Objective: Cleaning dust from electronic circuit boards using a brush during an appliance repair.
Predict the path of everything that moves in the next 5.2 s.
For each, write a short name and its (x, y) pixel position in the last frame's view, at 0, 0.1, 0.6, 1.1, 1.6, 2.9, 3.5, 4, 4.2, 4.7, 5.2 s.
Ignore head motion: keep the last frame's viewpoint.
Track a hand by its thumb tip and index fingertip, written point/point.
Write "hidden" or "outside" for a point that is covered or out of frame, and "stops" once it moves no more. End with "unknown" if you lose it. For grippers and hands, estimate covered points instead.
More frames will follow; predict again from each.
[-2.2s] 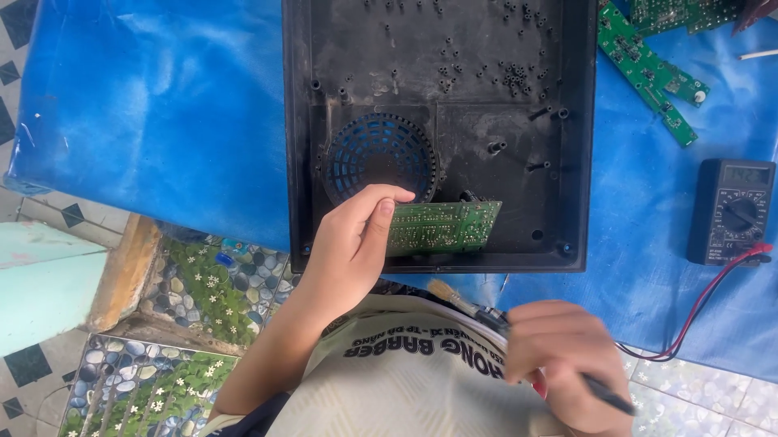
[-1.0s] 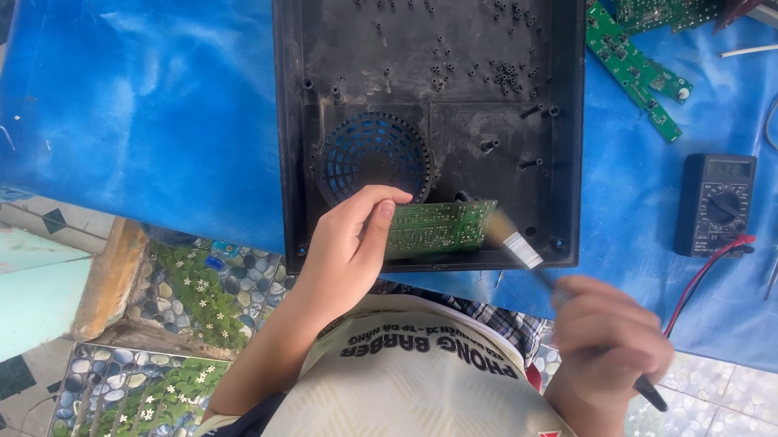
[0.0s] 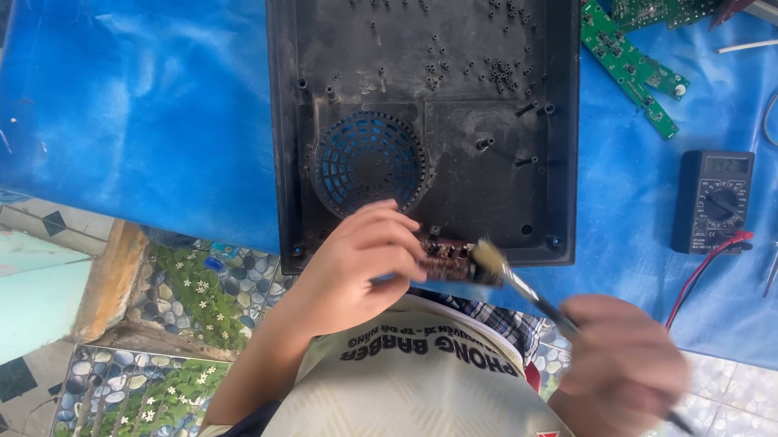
brown and green circuit board: (442, 260) (448, 262) (446, 265) (440, 278) stops
paintbrush with grey and black handle: (581, 334) (611, 335) (531, 345) (553, 326) (492, 354) (546, 316) (507, 354) (465, 345) (493, 351) (521, 325) (488, 347)
left hand: (417, 271)/(420, 277) (423, 290)/(420, 296) (438, 289)/(431, 225) (433, 258)/(426, 228) (428, 242)/(430, 222) (426, 241)/(435, 217) (426, 239)/(434, 213) stops
right hand: (634, 383)/(565, 383) (701, 406)/(602, 392) (542, 373)/(492, 373) (613, 366)/(542, 344) (523, 383)/(491, 376) (535, 291)/(530, 322) (500, 361)/(493, 363) (465, 357)/(461, 353) (497, 370)/(490, 350) (520, 330)/(532, 308) (483, 367)/(485, 346)

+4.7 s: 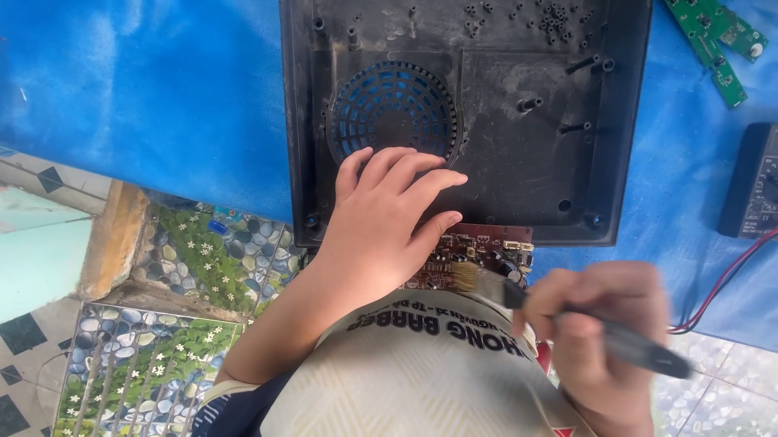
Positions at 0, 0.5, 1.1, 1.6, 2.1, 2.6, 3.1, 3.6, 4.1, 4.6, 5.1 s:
brown and green circuit board: (467, 257) (466, 259) (466, 259) (464, 263) (469, 259) (466, 259) (506, 252) (526, 197) (531, 190) (529, 193) (523, 196)
paintbrush with grey and black handle: (564, 319) (524, 342) (577, 392) (484, 371) (554, 379) (546, 334) (591, 341) (606, 244) (583, 246) (614, 222) (580, 202)
left hand: (454, 213)/(459, 182) (451, 213)/(459, 183) (450, 213)/(458, 183) (451, 214)/(456, 185) (454, 214)/(458, 184) (455, 215)/(458, 183) (424, 192)/(450, 174) (455, 202)/(456, 176) (480, 243)/(477, 213) (472, 238)/(475, 218) (470, 238)/(474, 220)
right hand: (566, 327)/(575, 299) (519, 364)/(518, 338) (594, 418)/(590, 410) (445, 360)/(433, 291) (496, 368)/(476, 316) (500, 310)/(507, 261) (539, 311)/(552, 263) (571, 237)/(573, 192) (596, 288)/(559, 267) (645, 244)/(624, 229) (625, 189)/(600, 169)

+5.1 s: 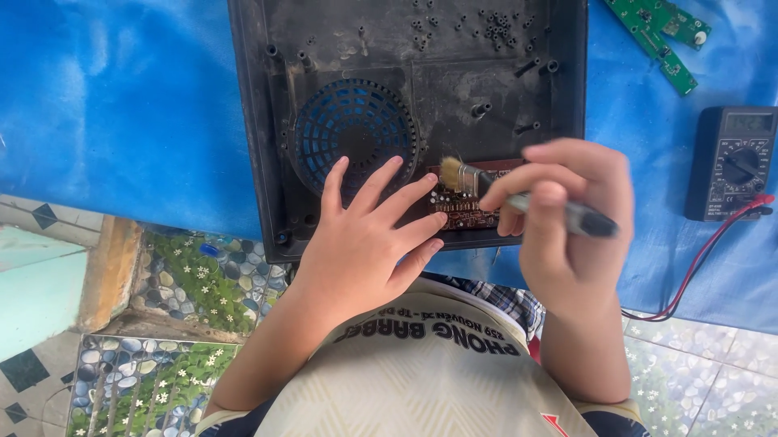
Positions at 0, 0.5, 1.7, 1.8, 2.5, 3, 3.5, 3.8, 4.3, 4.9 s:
paintbrush with grey and black handle: (520, 198) (626, 153) (635, 206) (607, 204) (613, 253) (547, 234) (534, 236) (537, 220) (592, 261) (610, 243)
right hand: (553, 183)/(539, 164) (662, 108)/(627, 106) (725, 191)/(662, 183) (669, 180)/(616, 181) (665, 260)/(607, 240) (571, 233)/(537, 252) (590, 247)/(532, 246) (609, 220)/(590, 205) (640, 267)/(594, 248) (677, 241)/(636, 228)

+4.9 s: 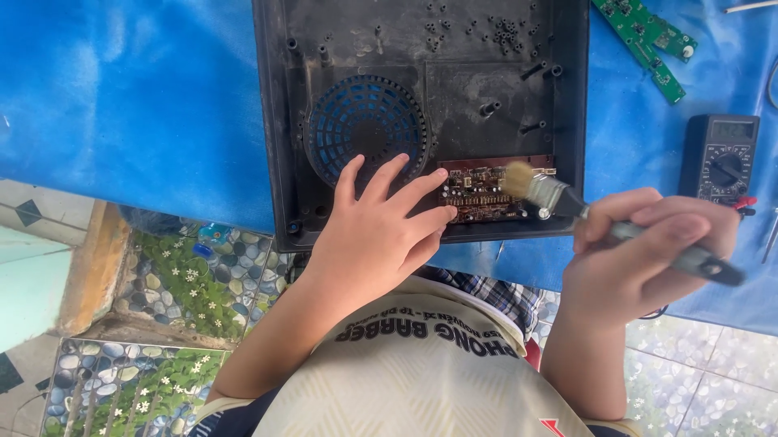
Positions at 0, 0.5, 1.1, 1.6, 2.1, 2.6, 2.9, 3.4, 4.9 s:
paintbrush with grey and black handle: (614, 226) (579, 222) (610, 233) (602, 240) (661, 222) (698, 239) (691, 239) (701, 258) (642, 226)
right hand: (677, 219)/(636, 213) (602, 207)/(575, 206) (636, 218)/(608, 223) (630, 232)/(606, 234) (742, 230)/(703, 218) (747, 252)/(686, 252) (744, 248)/(683, 257) (755, 247)/(694, 272) (680, 231)/(625, 234)

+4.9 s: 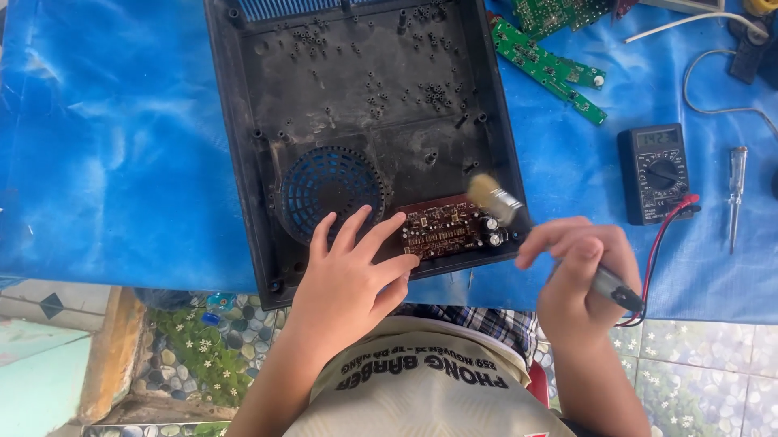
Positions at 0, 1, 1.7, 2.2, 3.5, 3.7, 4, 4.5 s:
paintbrush with grey and black handle: (552, 244) (494, 253) (537, 258) (487, 264) (553, 273) (513, 259) (513, 256) (474, 267)
right hand: (574, 245)/(546, 253) (519, 250)/(497, 258) (543, 265)/(519, 255) (499, 266)/(479, 267) (577, 264)/(554, 265) (533, 239)/(512, 260) (531, 231)/(511, 251) (504, 259)/(481, 271)

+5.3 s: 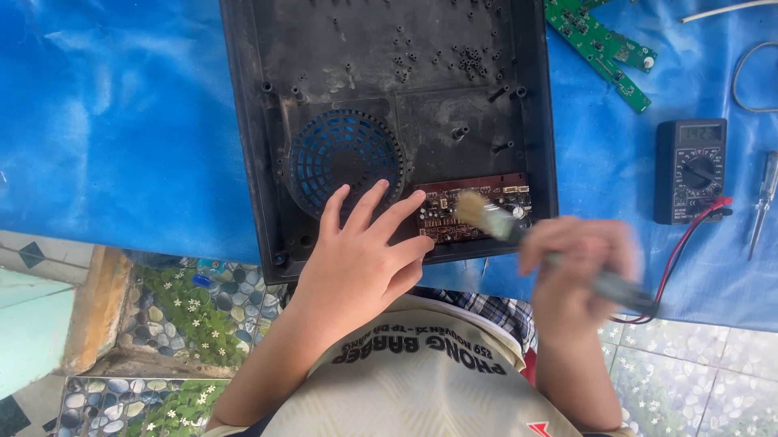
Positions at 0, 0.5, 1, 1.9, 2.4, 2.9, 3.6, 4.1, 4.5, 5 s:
paintbrush with grey and black handle: (553, 255) (615, 238) (542, 229) (542, 227) (562, 217) (601, 189) (578, 202) (590, 197) (641, 194) (537, 190)
right hand: (575, 240)/(552, 245) (646, 214)/(612, 221) (552, 207)/(532, 218) (523, 206)/(519, 225) (555, 185)/(543, 211) (618, 151)/(593, 169) (576, 179)/(561, 188) (630, 171)/(607, 173) (670, 161)/(633, 171) (535, 159)/(518, 188)

